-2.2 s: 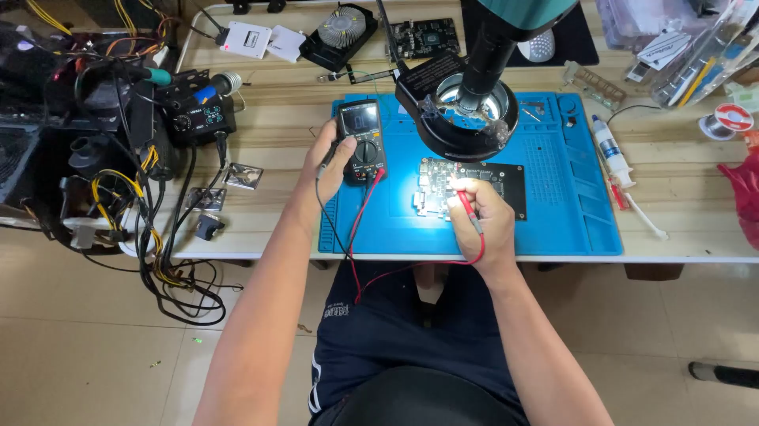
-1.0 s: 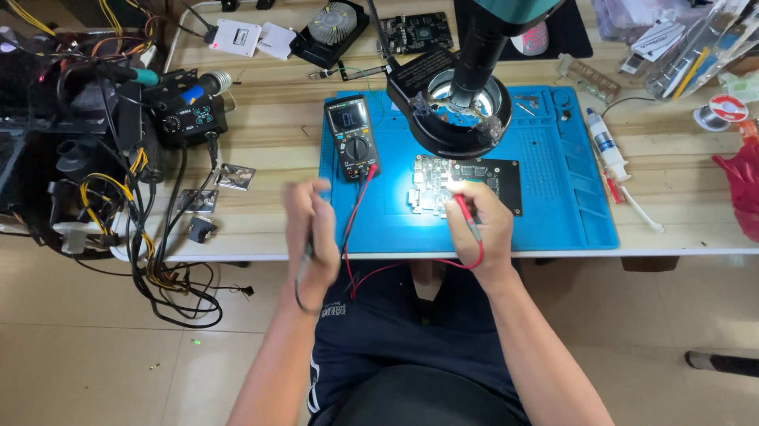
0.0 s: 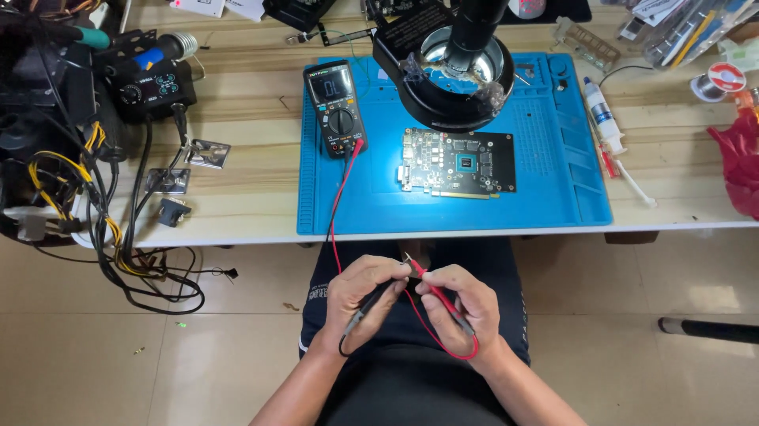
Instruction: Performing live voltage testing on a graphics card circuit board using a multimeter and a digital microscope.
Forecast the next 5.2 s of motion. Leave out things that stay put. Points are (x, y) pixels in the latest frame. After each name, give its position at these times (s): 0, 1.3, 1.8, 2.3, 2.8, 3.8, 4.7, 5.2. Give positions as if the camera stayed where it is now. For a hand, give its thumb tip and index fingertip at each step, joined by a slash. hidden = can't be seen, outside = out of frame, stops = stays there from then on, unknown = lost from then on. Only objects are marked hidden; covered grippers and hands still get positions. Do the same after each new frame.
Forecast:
red multimeter probe: (439, 296) (519, 153) (520, 151) (521, 152) (520, 152) (502, 182) (470, 171) (468, 172)
black multimeter probe: (372, 299) (377, 159) (371, 158) (376, 160) (380, 164) (388, 179) stops
graphics card circuit board: (459, 163) (460, 158) (457, 159) (455, 160) (455, 160) (458, 144) stops
left hand: (402, 283)/(410, 271) (399, 157)/(393, 154) (395, 160)/(391, 157) (401, 158)/(399, 158) (402, 160)/(400, 158) (410, 172)/(407, 166) (407, 179)/(405, 167) (405, 172)/(407, 163)
right hand: (428, 296)/(426, 279) (468, 195)/(504, 141) (470, 194)/(502, 143) (474, 192)/(500, 150) (472, 195)/(501, 153) (477, 179)/(472, 168) (447, 161)/(441, 160) (442, 159)/(437, 157)

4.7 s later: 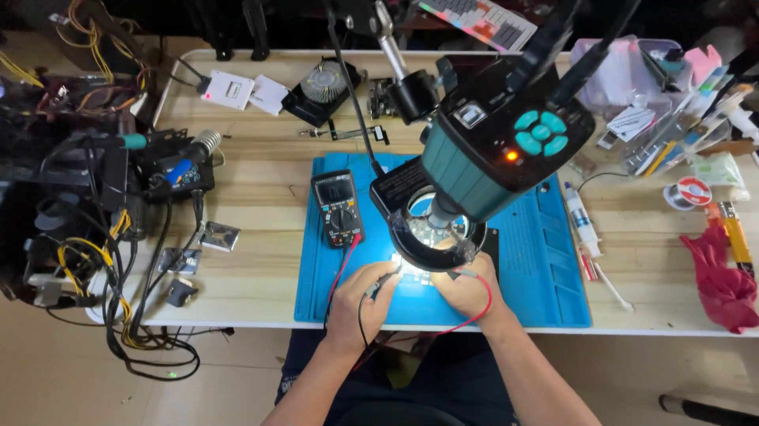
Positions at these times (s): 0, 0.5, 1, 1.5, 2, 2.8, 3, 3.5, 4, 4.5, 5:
right hand: (436, 260)/(430, 258) (431, 258)/(427, 256) (428, 262)/(425, 260) (428, 260)/(426, 257) (425, 259)/(425, 256) (419, 257)/(421, 253) stops

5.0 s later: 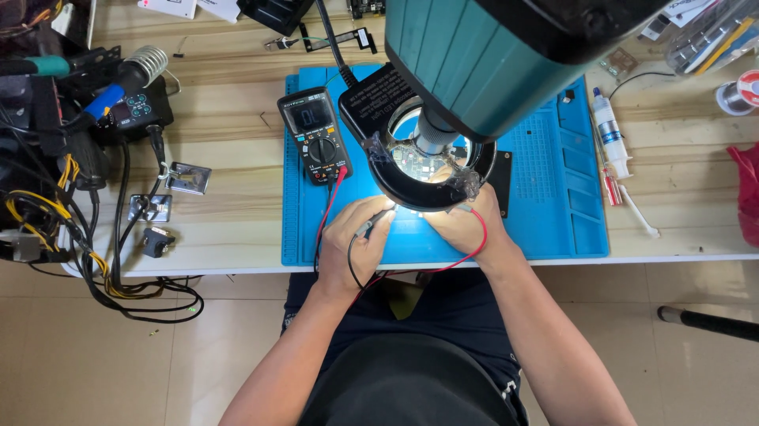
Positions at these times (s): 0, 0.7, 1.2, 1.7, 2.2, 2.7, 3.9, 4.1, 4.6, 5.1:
black multimeter probe: (372, 221) (368, 188) (370, 179) (369, 179) (368, 179) (368, 180) (370, 185) (368, 189) (374, 202) (372, 210)
left hand: (391, 213)/(392, 204) (380, 188)/(375, 199) (374, 183)/(362, 202) (372, 180)/(364, 201) (374, 179)/(369, 199) (369, 181)/(364, 200) (376, 183)/(371, 200) (377, 193)/(369, 208) (386, 197)/(377, 212) (391, 200)/(390, 203)

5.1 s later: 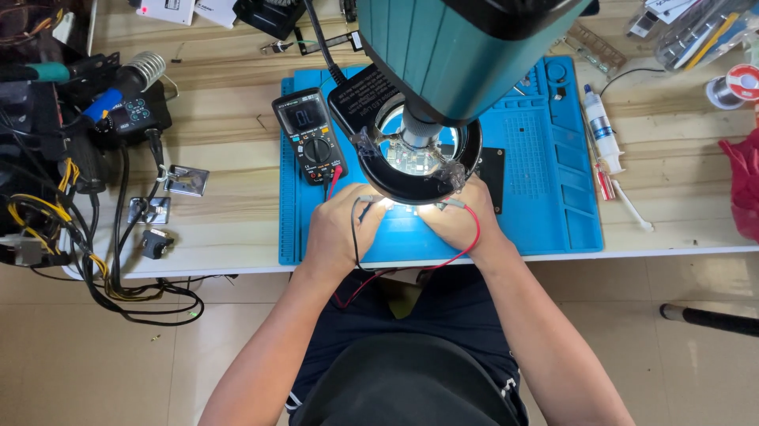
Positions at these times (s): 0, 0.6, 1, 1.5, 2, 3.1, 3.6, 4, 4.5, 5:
black multimeter probe: (366, 209) (384, 235) (383, 238) (379, 238) (377, 238) (378, 239) (378, 240) (378, 239) (376, 237) (375, 233)
left hand: (385, 199)/(385, 202) (396, 224)/(396, 212) (395, 226)/(396, 213) (395, 224)/(395, 212) (394, 224)/(395, 212) (398, 228)/(399, 218) (397, 228)/(399, 216) (396, 227)/(398, 216) stops

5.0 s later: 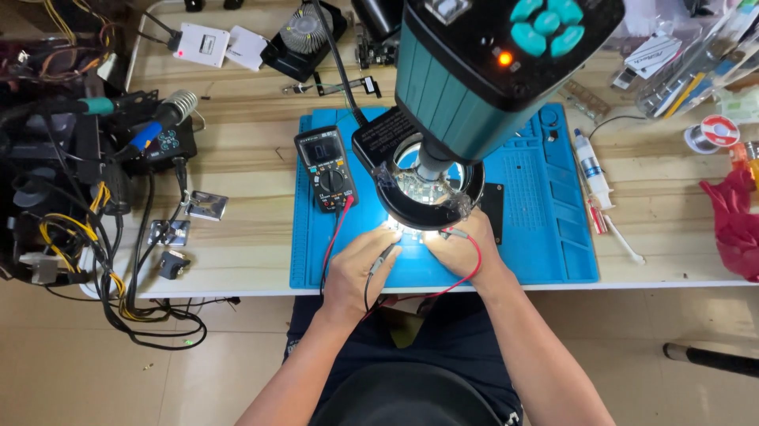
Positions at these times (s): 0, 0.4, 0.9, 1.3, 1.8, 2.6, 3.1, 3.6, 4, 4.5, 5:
left hand: (398, 249)/(400, 237) (396, 236)/(396, 224) stops

